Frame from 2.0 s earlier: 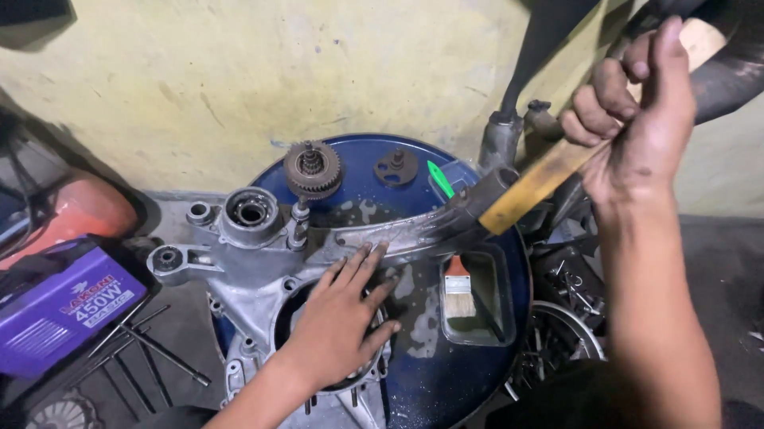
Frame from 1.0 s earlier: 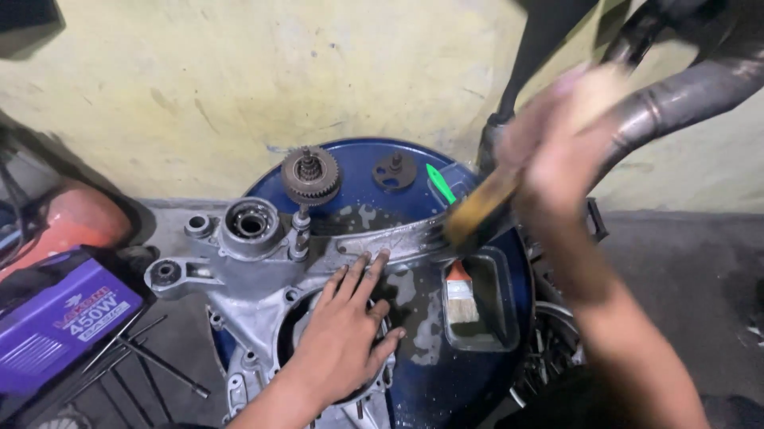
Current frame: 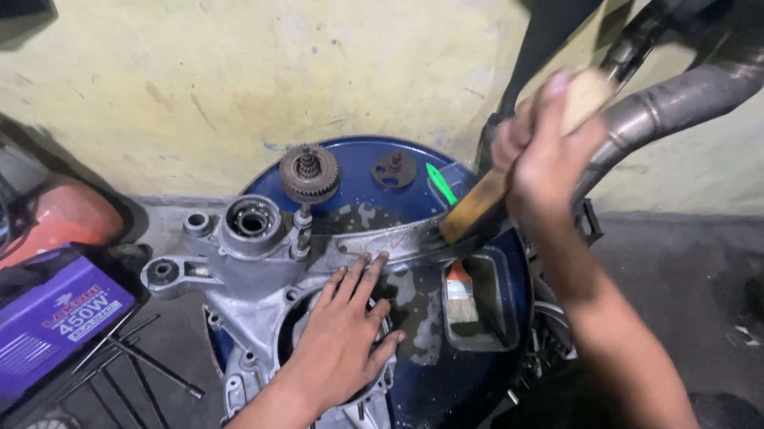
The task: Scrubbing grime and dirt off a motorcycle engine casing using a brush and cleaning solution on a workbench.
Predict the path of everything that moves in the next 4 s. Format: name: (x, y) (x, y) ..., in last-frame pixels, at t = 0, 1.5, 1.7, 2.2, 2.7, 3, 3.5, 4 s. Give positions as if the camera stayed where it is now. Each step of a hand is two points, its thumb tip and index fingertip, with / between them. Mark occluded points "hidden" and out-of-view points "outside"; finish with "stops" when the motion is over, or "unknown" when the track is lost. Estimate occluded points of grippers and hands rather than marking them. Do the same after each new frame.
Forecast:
wooden-handled wire brush: (525, 157) (620, 202) (539, 248) (661, 213) (533, 228) (521, 217) (548, 235) (453, 303)
right hand: (560, 77)/(534, 109) (696, 131)/(639, 173) (590, 185)/(555, 226) outside/(716, 204) (584, 167)/(568, 209) (571, 158)/(555, 194) (627, 221)/(623, 197) (452, 333)/(462, 320)

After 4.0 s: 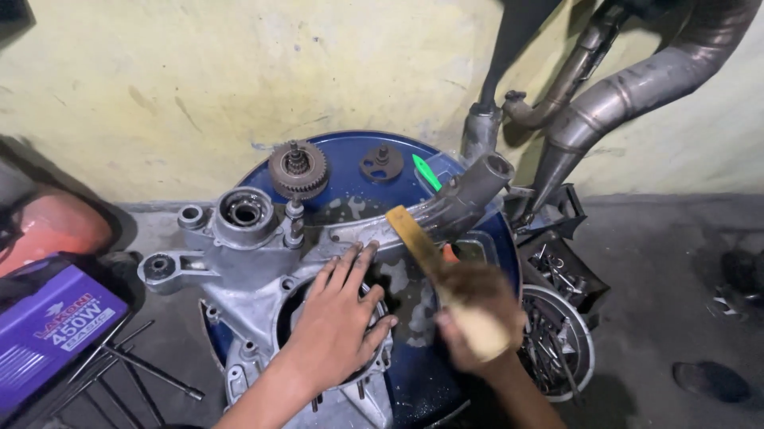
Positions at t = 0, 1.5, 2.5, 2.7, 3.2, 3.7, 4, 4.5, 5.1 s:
wooden-handled wire brush: (444, 281) (435, 297) (447, 274) (446, 218) (447, 227) (442, 221) (446, 255) (459, 275) (464, 251)
left hand: (396, 319)/(378, 297) (386, 305)/(381, 292) stops
right hand: (445, 310)/(453, 297) (406, 358)/(428, 370) (422, 329)/(434, 331) (419, 277)/(435, 281) (423, 282)/(442, 289) (409, 277)/(423, 282) (420, 300)/(436, 312) (432, 327)/(441, 338) (443, 300)/(455, 309)

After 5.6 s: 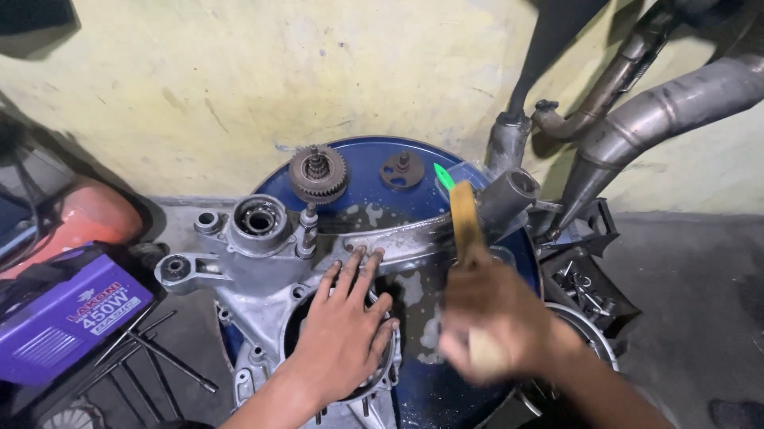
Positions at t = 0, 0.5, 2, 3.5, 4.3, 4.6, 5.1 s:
wooden-handled wire brush: (474, 274) (483, 258) (459, 233) (453, 265) (446, 261) (464, 332) (454, 297)
left hand: (395, 322)/(386, 306) (397, 324)/(386, 308) (397, 322)/(387, 307) (398, 323)/(388, 306) (398, 322)/(388, 304) (396, 325)/(394, 301) (400, 316)/(384, 261)
right hand: (445, 324)/(461, 334) (444, 316)/(464, 322) (430, 301)/(445, 298) (433, 325)/(454, 325) (430, 321)/(443, 325) (449, 408)/(483, 414) (438, 351)/(461, 360)

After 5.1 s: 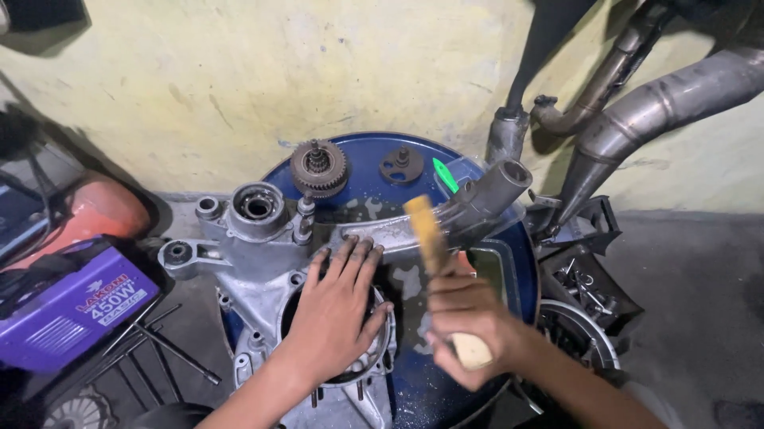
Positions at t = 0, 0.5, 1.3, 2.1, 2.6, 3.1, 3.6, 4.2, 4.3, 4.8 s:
wooden-handled wire brush: (443, 281) (421, 295) (432, 294) (426, 311) (432, 320) (619, 256) (555, 239) (535, 231) (536, 236) (536, 252)
left hand: (393, 303)/(378, 250) (391, 300)/(367, 243) (390, 301)/(368, 244) (389, 302)/(367, 244) (389, 302)/(366, 245) (425, 255)/(416, 216) (407, 328)/(398, 281) (399, 329)/(394, 303) (383, 314)/(395, 297) (397, 360)/(388, 355)
right hand: (427, 334)/(449, 342) (410, 351)/(433, 360) (399, 346)/(428, 355) (402, 365)/(431, 374) (413, 371)/(436, 389) (686, 315)/(696, 325) (585, 201)/(586, 182) (559, 209)/(571, 206) (552, 221)/(560, 220) (548, 241)/(537, 258)

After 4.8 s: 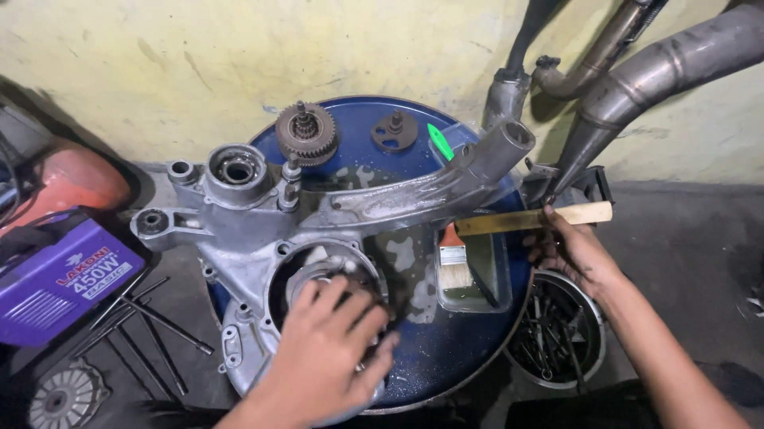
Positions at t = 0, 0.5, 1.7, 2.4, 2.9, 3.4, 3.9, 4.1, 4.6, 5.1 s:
wooden-handled wire brush: (534, 219) (535, 212) (481, 234) stops
small black brush: (483, 286) (483, 286) (494, 291) (524, 279) (515, 236) (520, 242) (526, 258) (568, 192) (497, 182) (522, 162)
left hand: (390, 329)/(381, 325) (391, 348)/(381, 321) (389, 345)/(380, 324) (385, 350)/(381, 327) (389, 346)/(381, 325) (387, 349)/(385, 320) (390, 350)/(386, 317) (402, 342)/(392, 304) (391, 301)/(382, 255) (394, 309)/(384, 265)
right hand: (545, 209)/(533, 227) (556, 196)/(553, 213) (490, 307)/(505, 293) (522, 287)/(529, 277) (500, 235)/(506, 228) (521, 224)/(513, 224) (562, 230)/(548, 236) (603, 178)/(582, 194) (544, 174)/(536, 176) (553, 160)/(549, 164)

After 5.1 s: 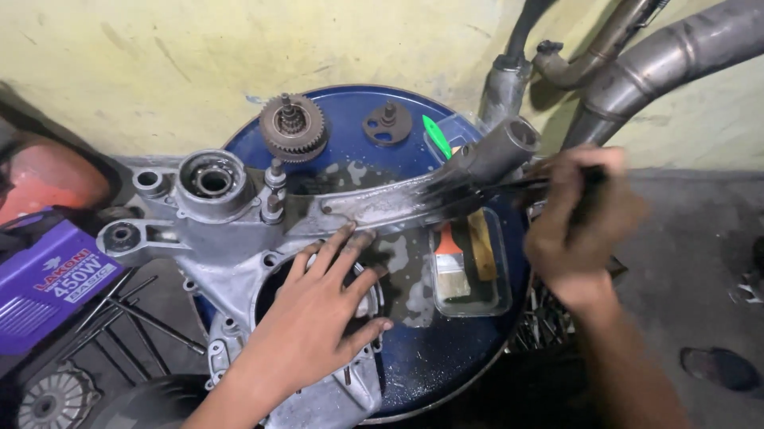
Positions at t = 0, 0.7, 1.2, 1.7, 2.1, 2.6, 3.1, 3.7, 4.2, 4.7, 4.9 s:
small black brush: (537, 182) (471, 196) (508, 190) (517, 208) (487, 211) (488, 209) (505, 200) (500, 203) (531, 185) (497, 191) (500, 197)
right hand: (564, 167)/(559, 170) (491, 183)/(488, 183) (508, 178)/(514, 176) (527, 188)/(549, 200) (504, 208)/(508, 208) (497, 202)/(511, 213) (521, 181)/(535, 194) (517, 181)/(533, 196) (537, 163)/(552, 175) (502, 175)/(521, 182) (516, 170)/(532, 180)

